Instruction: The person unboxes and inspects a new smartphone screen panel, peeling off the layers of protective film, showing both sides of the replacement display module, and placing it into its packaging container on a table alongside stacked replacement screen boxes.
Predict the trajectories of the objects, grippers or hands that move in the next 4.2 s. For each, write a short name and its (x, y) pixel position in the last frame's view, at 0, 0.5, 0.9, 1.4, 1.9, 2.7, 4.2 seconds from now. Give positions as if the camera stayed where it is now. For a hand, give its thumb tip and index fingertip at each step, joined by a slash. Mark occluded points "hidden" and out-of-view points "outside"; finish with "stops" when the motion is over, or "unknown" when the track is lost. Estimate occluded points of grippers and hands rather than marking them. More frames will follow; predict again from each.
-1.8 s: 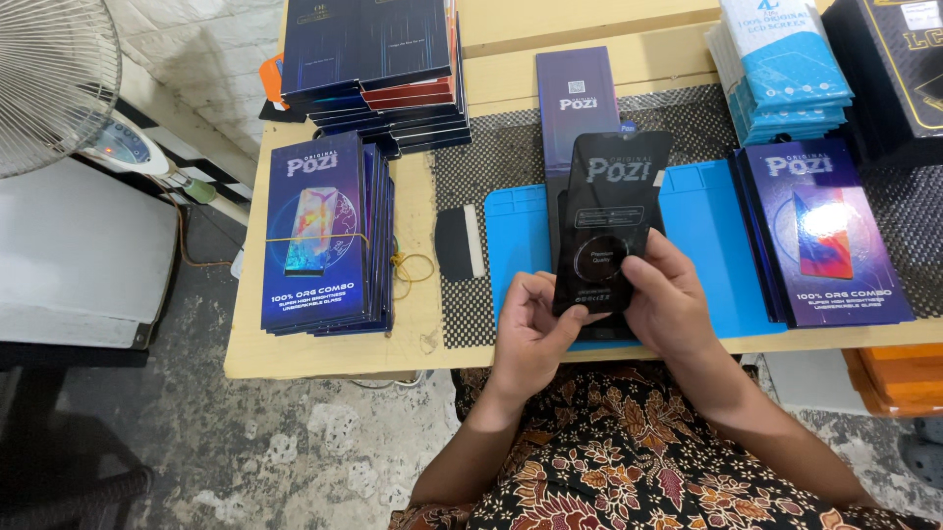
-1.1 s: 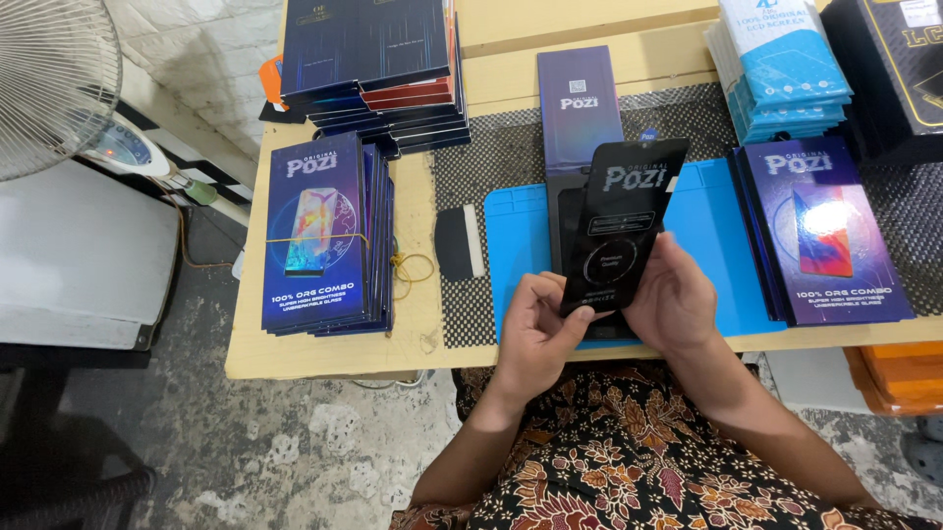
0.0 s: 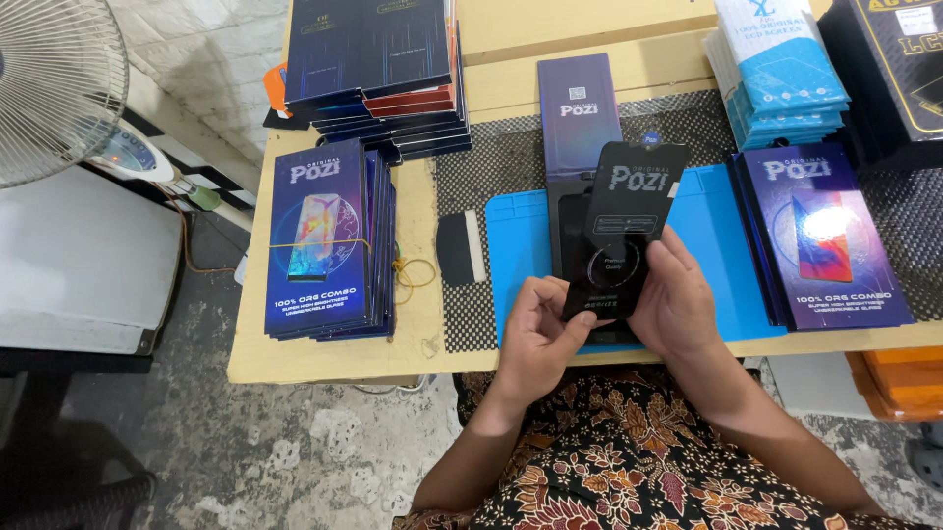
Pozi smartphone screen panel with flex cable: (625, 231) (630, 234) (625, 231) (633, 236) (634, 224) (567, 224) (588, 244)
left hand: (582, 312)/(557, 313) (585, 313)/(561, 313) (581, 312)/(557, 311) (581, 313)/(559, 313) (597, 303)/(567, 280) (567, 295)/(579, 252) (569, 302)/(591, 263)
right hand: (654, 242)/(632, 216) (666, 235)/(639, 219) (686, 240)/(639, 224) (673, 242)/(636, 214) (636, 272)/(629, 245) (607, 287)/(598, 232) (602, 277)/(611, 269)

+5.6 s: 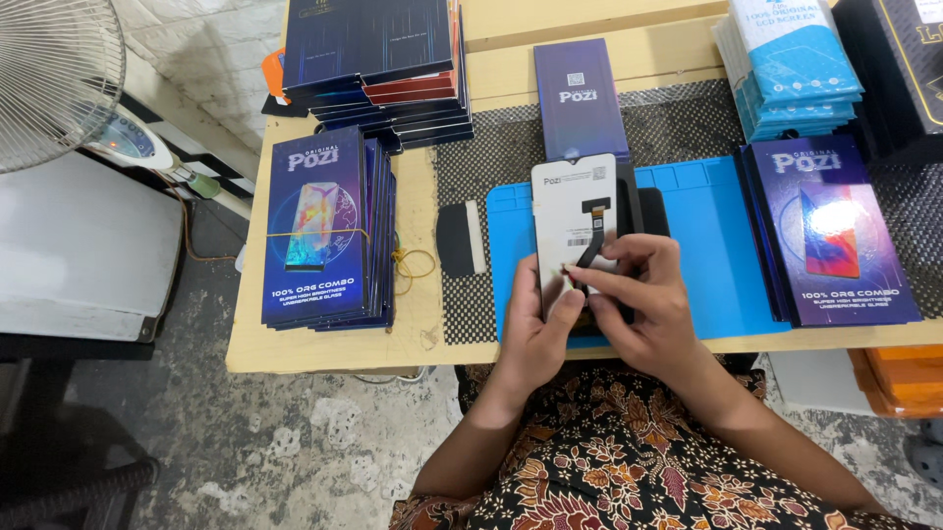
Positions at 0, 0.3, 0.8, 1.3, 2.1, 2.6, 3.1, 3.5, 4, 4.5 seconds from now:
Pozi smartphone screen panel with flex cable: (576, 240) (565, 238) (535, 232) (521, 228) (551, 222) (603, 203) (631, 191) (632, 188) (634, 177) (631, 179)
left hand: (586, 293)/(576, 252) (569, 284)/(563, 253) (531, 272)/(540, 246) (533, 275)/(522, 240) (569, 332)/(522, 230) (609, 298)/(566, 194) (594, 283)/(613, 249) (600, 276)/(617, 251) (596, 279)/(618, 255) (600, 280)/(625, 257)
right hand: (592, 292)/(577, 267) (577, 306)/(564, 269) (581, 325)/(562, 286) (585, 322)/(577, 309) (622, 308)/(646, 222) (627, 297)/(669, 215) (625, 285)/(622, 276) (634, 282)/(640, 274) (620, 281)/(640, 262) (617, 285)/(639, 266)

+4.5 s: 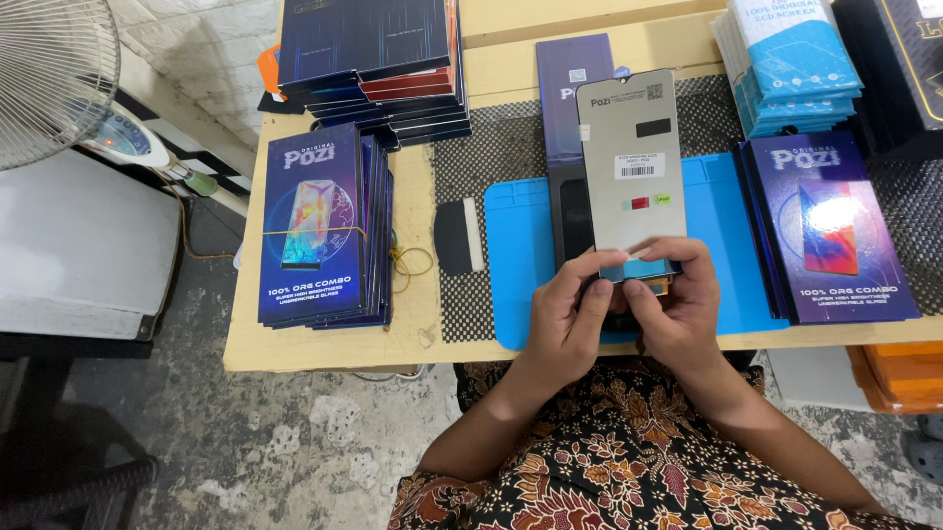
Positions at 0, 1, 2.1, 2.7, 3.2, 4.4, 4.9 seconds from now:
Pozi smartphone screen panel with flex cable: (631, 175) (627, 182) (621, 180) (592, 203) (580, 202) stops
left hand: (600, 278)/(625, 254) (593, 280)/(612, 249) (577, 280)/(573, 238) (583, 271)/(591, 230) (572, 263)/(583, 224) (570, 267)/(569, 226) (572, 265)/(570, 216)
right hand: (617, 282)/(639, 264) (621, 289)/(642, 256) (647, 287)/(659, 225) (640, 296)/(651, 235) (607, 316)/(644, 229) (635, 422)/(619, 370) (649, 450)/(629, 427)

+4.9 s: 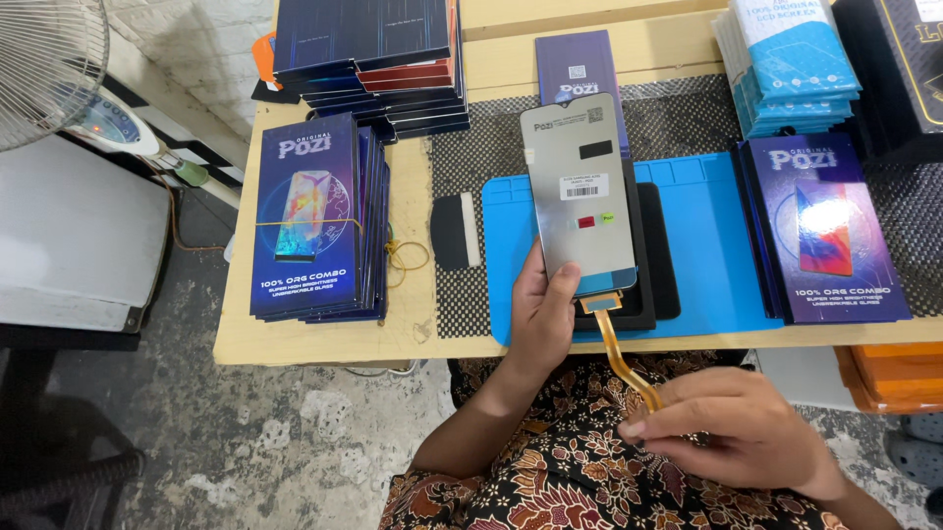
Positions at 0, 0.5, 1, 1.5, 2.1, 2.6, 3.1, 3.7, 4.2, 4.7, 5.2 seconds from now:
Pozi smartphone screen panel with flex cable: (578, 196) (594, 202) (599, 204) (602, 204) (603, 207) (612, 212) (618, 215) (616, 216) (615, 215) (632, 217) (626, 213)
left hand: (572, 263)/(570, 213) (578, 273)/(580, 225) (590, 265)/(592, 206) (588, 275)/(587, 219) (588, 278)/(588, 224) (585, 282)/(591, 235) (631, 309)/(610, 231) (639, 310)/(611, 242) (634, 305)/(613, 240) (634, 302)/(619, 239) (627, 289)/(615, 230)
right hand: (646, 449)/(627, 426) (616, 299)/(608, 282) (623, 277)/(619, 259) (626, 280)/(617, 261) (621, 277)/(620, 256) (643, 281)/(643, 257) (669, 259)/(650, 252) (682, 230)/(675, 243) (640, 243)/(652, 241) (648, 255)/(656, 260) (613, 266)/(625, 269)

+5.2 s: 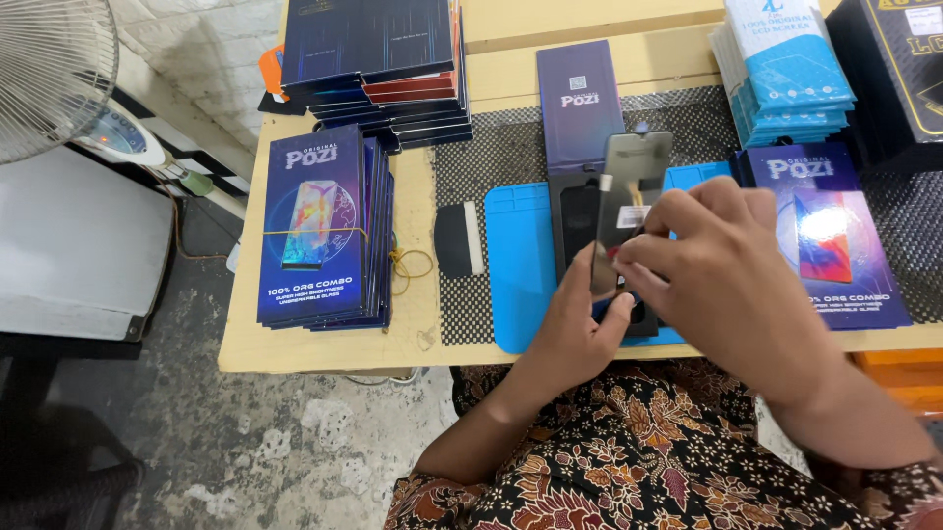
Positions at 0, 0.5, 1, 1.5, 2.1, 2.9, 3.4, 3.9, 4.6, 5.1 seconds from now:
Pozi smartphone screen panel with flex cable: (628, 221) (603, 216) (605, 217) (574, 208) (576, 213) (574, 214) (570, 209) (578, 209) (591, 220) (597, 222)
left hand: (629, 295)/(617, 237) (613, 287)/(598, 231) (613, 289)/(598, 234) (596, 279)/(561, 215) (606, 285)/(542, 211) (595, 284)/(539, 211) (599, 286)/(536, 208) (600, 282)/(542, 204) (605, 295)/(569, 217) (606, 302)/(575, 221)
right hand: (615, 273)/(627, 276) (621, 244)/(640, 243) (613, 240)/(665, 223) (582, 330)/(623, 198) (589, 305)/(630, 212) (596, 309)/(629, 222) (608, 302)/(626, 240) (625, 299)/(634, 263) (639, 316)/(626, 295) (643, 324)/(623, 317)

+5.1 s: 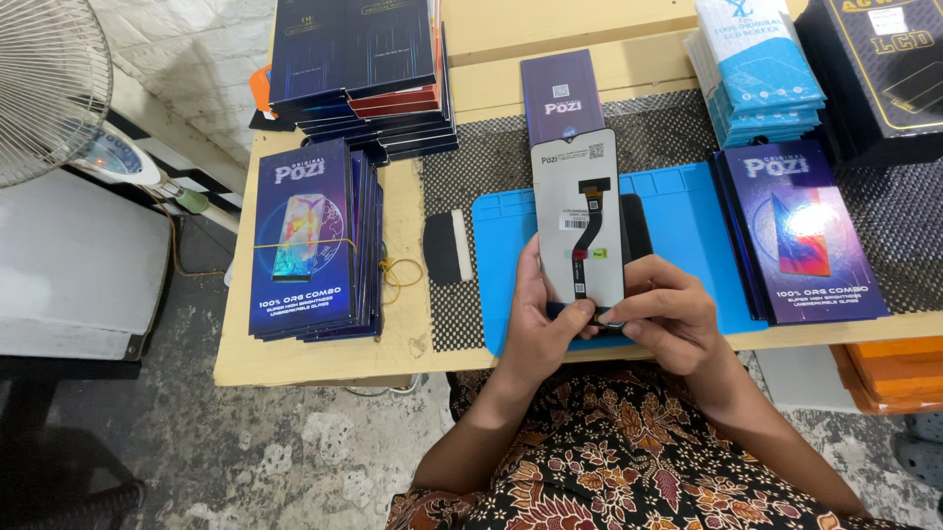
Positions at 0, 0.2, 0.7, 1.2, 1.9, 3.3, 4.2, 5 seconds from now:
Pozi smartphone screen panel with flex cable: (578, 227) (583, 231) (590, 234) (603, 243) (647, 268) (680, 296) (643, 262) (620, 243)
left hand: (590, 304)/(558, 227) (594, 307)/(564, 227) (594, 312)/(569, 228) (599, 320)/(577, 238) (616, 340)/(611, 248) (631, 364)/(646, 280) (615, 339)/(601, 253) (650, 335)/(601, 223)
right hand: (625, 324)/(606, 318) (627, 326)/(608, 330) (627, 326)/(607, 332) (635, 319)/(609, 318) (693, 296)/(710, 256) (794, 250)/(752, 234) (699, 274)/(720, 215) (633, 268)/(669, 185)

